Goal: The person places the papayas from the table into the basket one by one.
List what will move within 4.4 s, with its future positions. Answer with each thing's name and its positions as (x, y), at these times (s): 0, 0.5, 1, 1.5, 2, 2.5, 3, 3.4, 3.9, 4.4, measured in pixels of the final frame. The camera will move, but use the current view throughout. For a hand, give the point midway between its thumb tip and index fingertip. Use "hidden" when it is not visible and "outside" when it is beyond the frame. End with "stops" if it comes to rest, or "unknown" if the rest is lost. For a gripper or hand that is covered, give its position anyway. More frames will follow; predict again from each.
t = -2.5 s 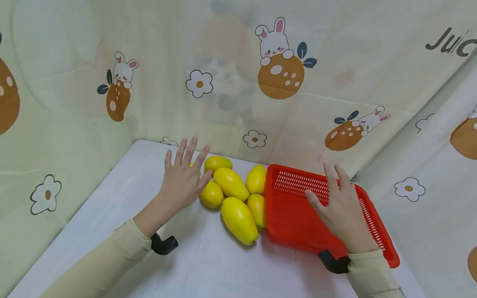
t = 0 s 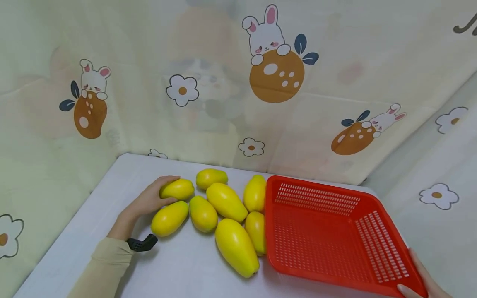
red plastic basket: hidden hidden hidden (311, 229) (309, 227) (307, 227) (302, 222) (292, 217) stops
small yellow papaya: (177, 190) (172, 186) (168, 179) (168, 176) (174, 171) (190, 165) (193, 165) (199, 167) (205, 171) (214, 176)
long yellow papaya: (227, 202) (227, 202) (221, 201) (214, 200) (212, 203) (207, 206) (205, 208) (199, 209) (193, 211) (190, 211)
green-tipped yellow papaya: (170, 219) (170, 219) (170, 219) (166, 214) (165, 214) (161, 216) (160, 216) (146, 216) (139, 207) (139, 207)
oval yellow papaya: (203, 214) (203, 214) (203, 214) (193, 214) (190, 216) (184, 220) (179, 220) (173, 221) (167, 222) (165, 223)
large yellow papaya: (236, 248) (236, 248) (226, 252) (213, 258) (213, 260) (213, 260) (211, 262) (204, 263) (205, 261) (208, 260)
tapered yellow papaya: (256, 232) (256, 232) (249, 233) (232, 234) (236, 240) (236, 245) (236, 241) (230, 241) (228, 238) (225, 236)
plump yellow papaya: (255, 194) (255, 194) (248, 192) (236, 189) (237, 190) (236, 192) (233, 190) (226, 188) stops
left hand: (188, 187) (184, 182) (179, 177) (180, 172) (187, 168) (201, 161) (205, 162) (210, 164) (216, 167) (225, 174)

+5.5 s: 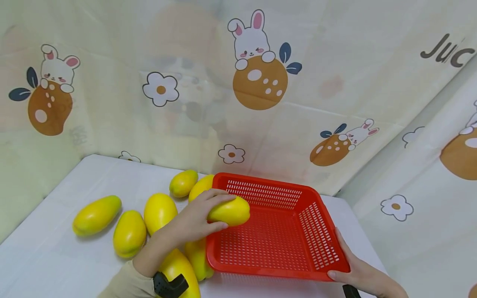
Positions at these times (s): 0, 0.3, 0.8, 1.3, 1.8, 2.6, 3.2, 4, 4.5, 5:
small yellow papaya: (228, 212) (240, 220) (249, 232) (244, 240) (245, 217) (240, 205) stops
left hand: (241, 208) (252, 220) (259, 231) (259, 229) (256, 221) (184, 183) (186, 191) (186, 200) (187, 200) (183, 190)

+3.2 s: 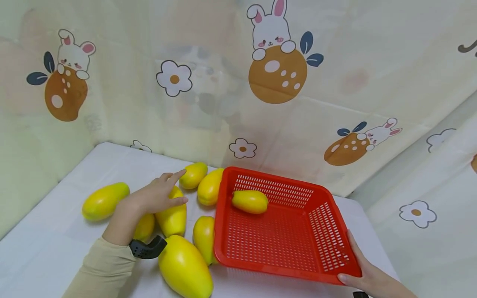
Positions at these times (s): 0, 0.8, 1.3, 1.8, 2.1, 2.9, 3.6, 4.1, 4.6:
long yellow papaya: (171, 214) (170, 213) (171, 211) (172, 206) (172, 206) (170, 197) (173, 196) (174, 195) (175, 186)
left hand: (196, 184) (196, 193) (196, 193) (192, 183) (190, 181) (189, 173) (196, 181) (192, 186) (188, 178)

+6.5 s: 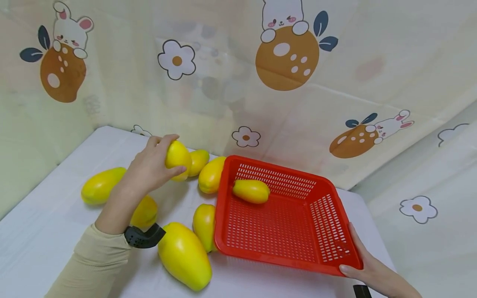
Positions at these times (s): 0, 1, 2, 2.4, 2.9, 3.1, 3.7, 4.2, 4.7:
long yellow papaya: (177, 161) (182, 155) (185, 150) (190, 145) (196, 143) (201, 145) (211, 153) (219, 163) (229, 173)
left hand: (191, 152) (197, 151) (199, 146) (202, 144) (205, 144) (210, 146) (219, 156) (229, 166) (241, 176)

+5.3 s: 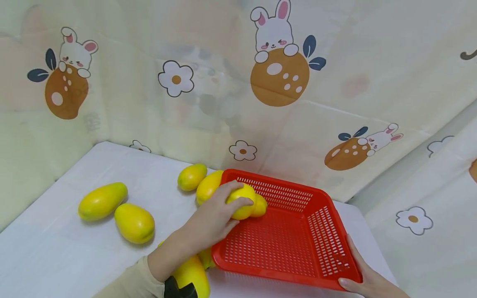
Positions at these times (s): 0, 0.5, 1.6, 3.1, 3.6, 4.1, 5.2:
long yellow papaya: (240, 201) (248, 215) (257, 248) stops
green-tipped yellow papaya: (103, 202) (103, 202) (103, 202) (103, 202) (103, 202) (111, 202) (134, 182)
left hand: (253, 210) (261, 227) (260, 239) (168, 189) (139, 185) (138, 190) (152, 171)

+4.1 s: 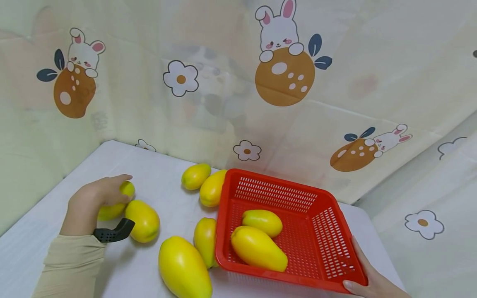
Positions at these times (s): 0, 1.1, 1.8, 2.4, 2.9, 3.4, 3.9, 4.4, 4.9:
green-tipped yellow papaya: (116, 200) (138, 180) (151, 181) (153, 183) (149, 177) (146, 165) (144, 155) (145, 149) (149, 146)
left hand: (142, 189) (156, 170) (165, 175) (167, 179) (163, 171) (157, 162) (154, 154) (157, 150) (161, 147)

